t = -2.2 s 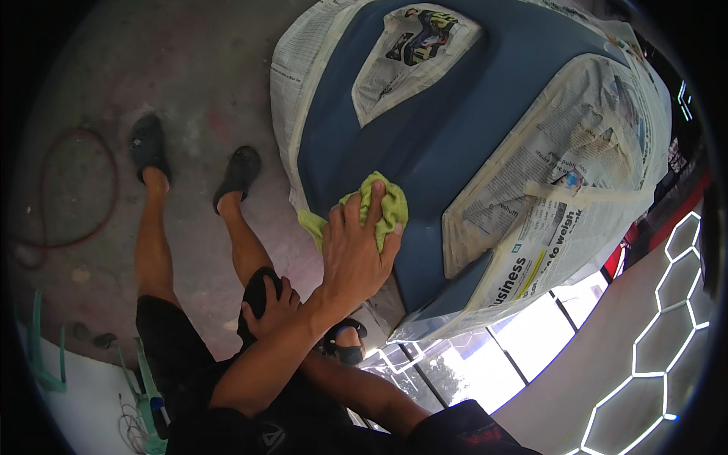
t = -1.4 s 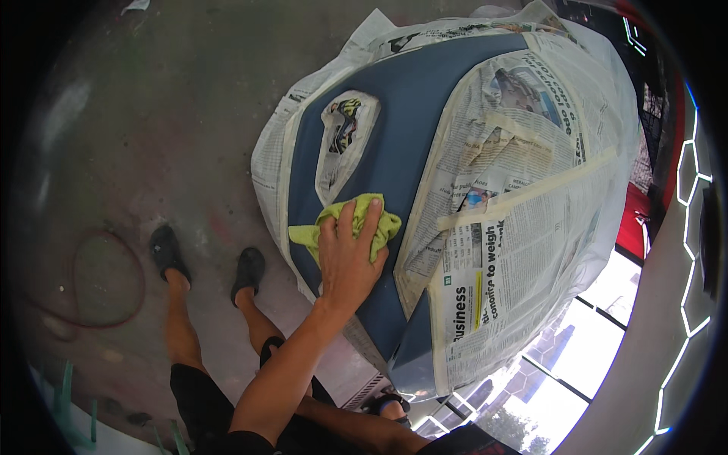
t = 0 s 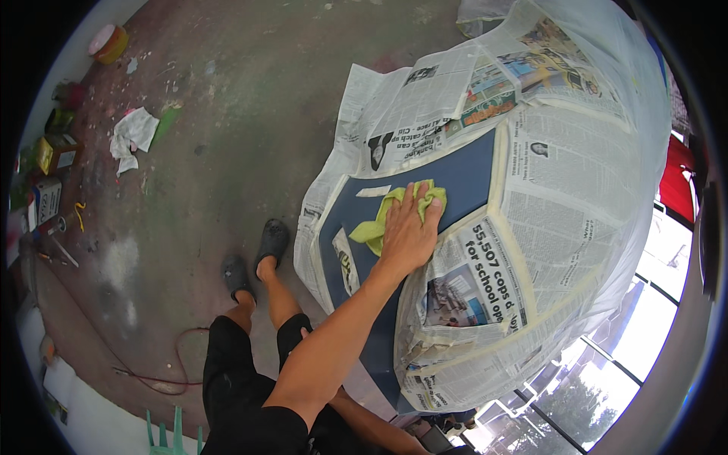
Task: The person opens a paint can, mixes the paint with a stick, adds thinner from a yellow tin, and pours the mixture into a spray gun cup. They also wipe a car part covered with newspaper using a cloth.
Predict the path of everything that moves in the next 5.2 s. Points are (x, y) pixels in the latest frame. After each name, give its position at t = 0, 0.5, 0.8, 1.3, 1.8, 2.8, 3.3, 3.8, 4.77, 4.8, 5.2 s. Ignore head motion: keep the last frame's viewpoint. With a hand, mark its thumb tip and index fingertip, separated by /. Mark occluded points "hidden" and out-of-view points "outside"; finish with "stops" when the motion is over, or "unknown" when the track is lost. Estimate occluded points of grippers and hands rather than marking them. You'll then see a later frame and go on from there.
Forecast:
yellow-green cloth: (400, 215) (357, 294) (516, 445) (633, 401) hidden hidden hidden hidden hidden hidden hidden
orange spray gun with cup: hidden hidden (41, 246) (41, 246) (41, 246) (41, 246) (43, 252) (50, 258) hidden hidden (41, 316)
round gray cup lid: hidden hidden hidden hidden hidden hidden (21, 249) (29, 260) hidden hidden (47, 287)
left hand: (440, 201)/(422, 183) (325, 259)/(324, 256) (342, 416)/(371, 375) (152, 400)/(148, 380) (135, 405)/(143, 390) (90, 408)/(101, 419) (52, 247)/(55, 255) (58, 254)/(58, 253) unknown
right hand: (290, 361)/(299, 338) (337, 329)/(338, 305) (492, 347)/(479, 323) (249, 356)/(249, 330) (105, 374)/(97, 350) (55, 387)/(63, 389) (36, 311)/(34, 307) (45, 300)/(37, 288) (39, 324)/(27, 303) (40, 320)/(28, 299) (53, 314)/(37, 291)

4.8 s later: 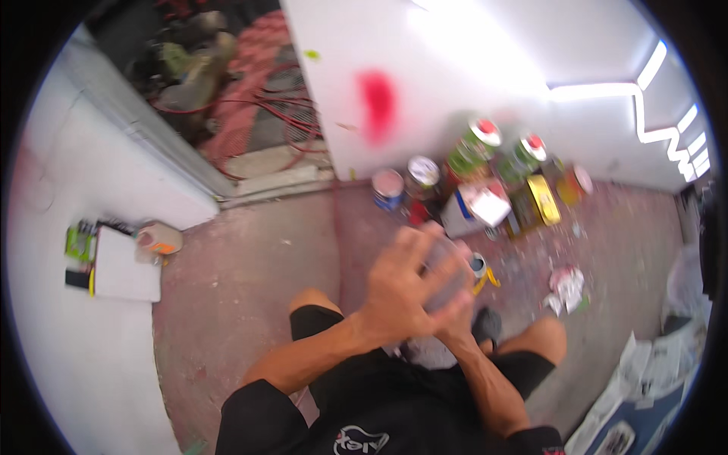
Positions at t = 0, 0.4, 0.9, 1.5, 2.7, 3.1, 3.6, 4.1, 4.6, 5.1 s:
orange spray gun with cup: (441, 290) (428, 306) (434, 300) (400, 234) (396, 201) (399, 201) (400, 201) (374, 199) (385, 234) (386, 229)
round gray cup lid: (446, 271) (362, 264) (375, 280) hidden (382, 281) stops
left hand: (452, 294)/(453, 247) (344, 253)/(358, 252) (377, 298)/(367, 289) (407, 251)/(403, 255) (403, 206)/(395, 213) (406, 207)/(397, 215) (406, 206)/(399, 213) (369, 204)/(386, 211) (316, 260)/(383, 244) (320, 258)/(379, 231)
right hand: (413, 306)/(453, 258) (406, 323)/(453, 275) (411, 323)/(457, 276) (422, 313)/(434, 276) (431, 338)/(431, 308) (428, 337)/(431, 308) (429, 336)/(432, 307) (432, 304)/(432, 287) (429, 266)/(435, 232) (432, 262)/(447, 236)

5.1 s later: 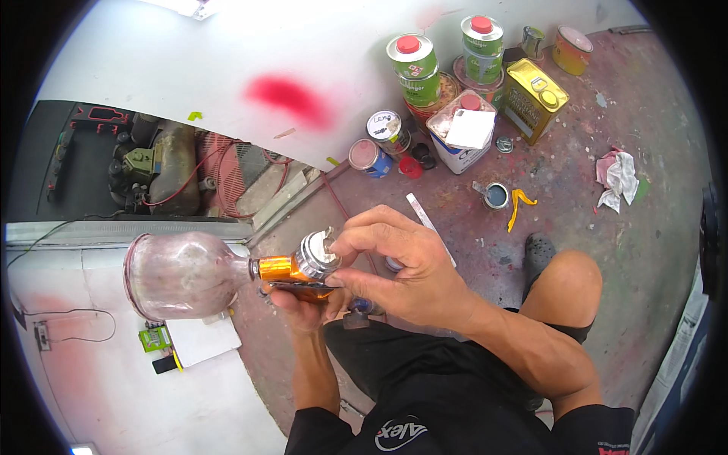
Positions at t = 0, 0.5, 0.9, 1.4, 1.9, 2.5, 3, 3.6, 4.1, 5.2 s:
orange spray gun with cup: (268, 274) (276, 265) (346, 184) (379, 170) (379, 168) (380, 169) (380, 171) (380, 172) (379, 172) (346, 206)
left hand: (257, 307)/(314, 245) (268, 295)/(320, 238) (353, 194)/(364, 200) (386, 168)/(390, 186) (386, 168)/(389, 186) (388, 170)/(390, 189) (388, 172)/(391, 189) (389, 173)/(391, 190) (388, 175)/(391, 188) (356, 218)/(340, 205)
right hand: (339, 280)/(334, 248) (348, 267)/(349, 238) (376, 286)/(376, 269) (381, 326)/(380, 310) (379, 326)/(377, 308) (359, 330)/(373, 315) (351, 333)/(363, 311) (365, 328)/(356, 298) (364, 328)/(353, 299) (360, 357)/(345, 323)

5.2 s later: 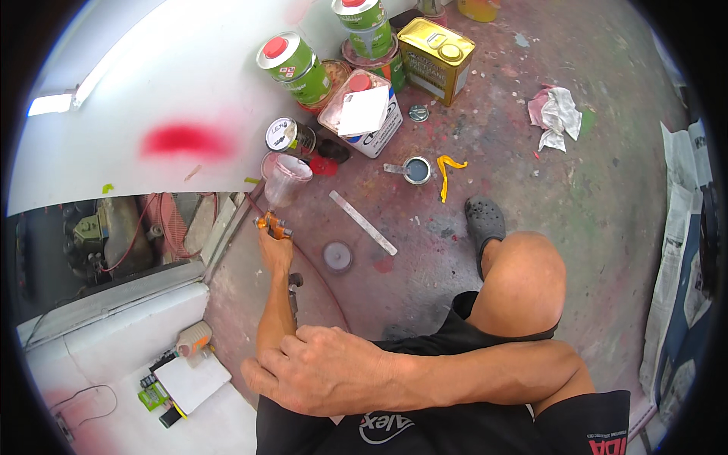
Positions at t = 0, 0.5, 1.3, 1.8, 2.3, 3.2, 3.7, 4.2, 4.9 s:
orange spray gun with cup: (274, 221) (272, 220) (407, 84) (487, 30) (473, 20) (457, 2) (489, 41) (367, 239) (294, 253)
white paper paint strainer: (364, 111) (364, 111) (364, 111) (364, 111) (364, 111) (364, 111) (364, 111) (364, 111) (321, 156)
left hand: (287, 230)/(269, 222) (291, 234)/(277, 228) (424, 105)/(424, 118) (497, 34)/(504, 42) (483, 17)/(494, 22) outside (502, 62)/(506, 74) (399, 244)/(398, 230) (317, 241)/(308, 233)
right hand: (285, 383)/(256, 357) (283, 384)/(266, 363) (340, 362)/(296, 337) (461, 331)/(441, 283) (485, 329)/(470, 246) (469, 309)/(436, 248) (483, 305)/(453, 260) (455, 125)/(441, 93) (336, 147)/(318, 142)

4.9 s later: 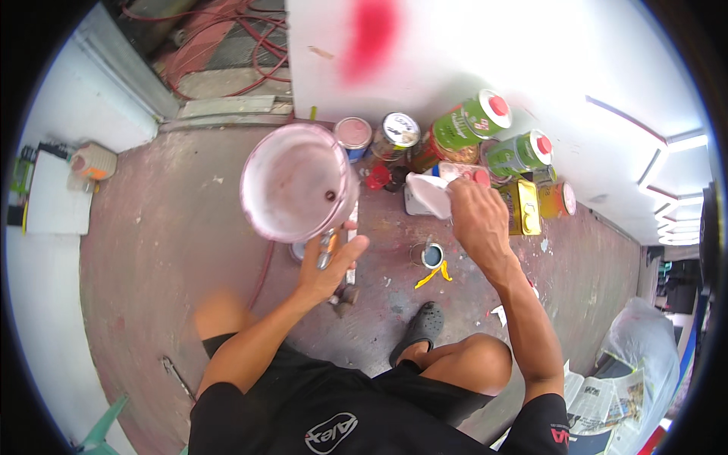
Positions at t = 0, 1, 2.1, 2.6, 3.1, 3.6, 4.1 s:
orange spray gun with cup: (318, 222) (294, 187) (334, 222) (339, 247) (337, 254) (323, 260) (311, 268)
white paper paint strainer: (432, 193) (345, 205) (426, 192) (368, 228) (371, 239) (346, 200) (304, 213)
left hand: (358, 240)/(346, 221) (314, 202)/(308, 188) (337, 230)/(319, 222) (351, 251)/(333, 230) (348, 260)/(335, 232) (345, 244)/(336, 242) (336, 251)/(328, 249)
right hand: (454, 205)/(451, 188) (351, 194)/(352, 178) (447, 187)/(451, 148) (399, 229)/(399, 198) (415, 245)/(406, 236) (436, 277)/(440, 278) (413, 259)/(441, 241)

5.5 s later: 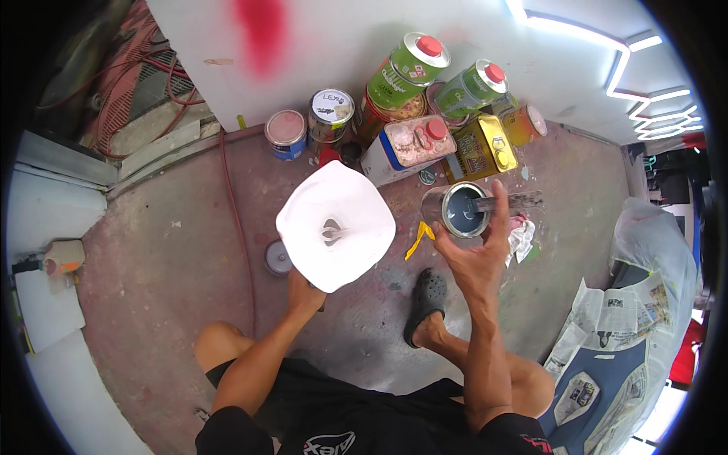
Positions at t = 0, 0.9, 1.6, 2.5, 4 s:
orange spray gun with cup: (309, 289) (334, 258) (338, 254) (343, 253) (295, 278)
white paper paint strainer: (336, 226) (383, 228) (392, 230) (400, 231) (267, 224)
small blue-paint can with stirring stick: (462, 209) (448, 226) (442, 220) (439, 225) (429, 193)
left hand: (328, 273)/(320, 258) (346, 263)/(326, 240) (353, 264)/(331, 239) (348, 270)/(338, 244) (309, 249)/(309, 257)
right hand: (437, 228)/(492, 182) (439, 257)/(469, 164) (444, 257)/(450, 166) (450, 261)/(428, 175) (409, 217)/(459, 158)

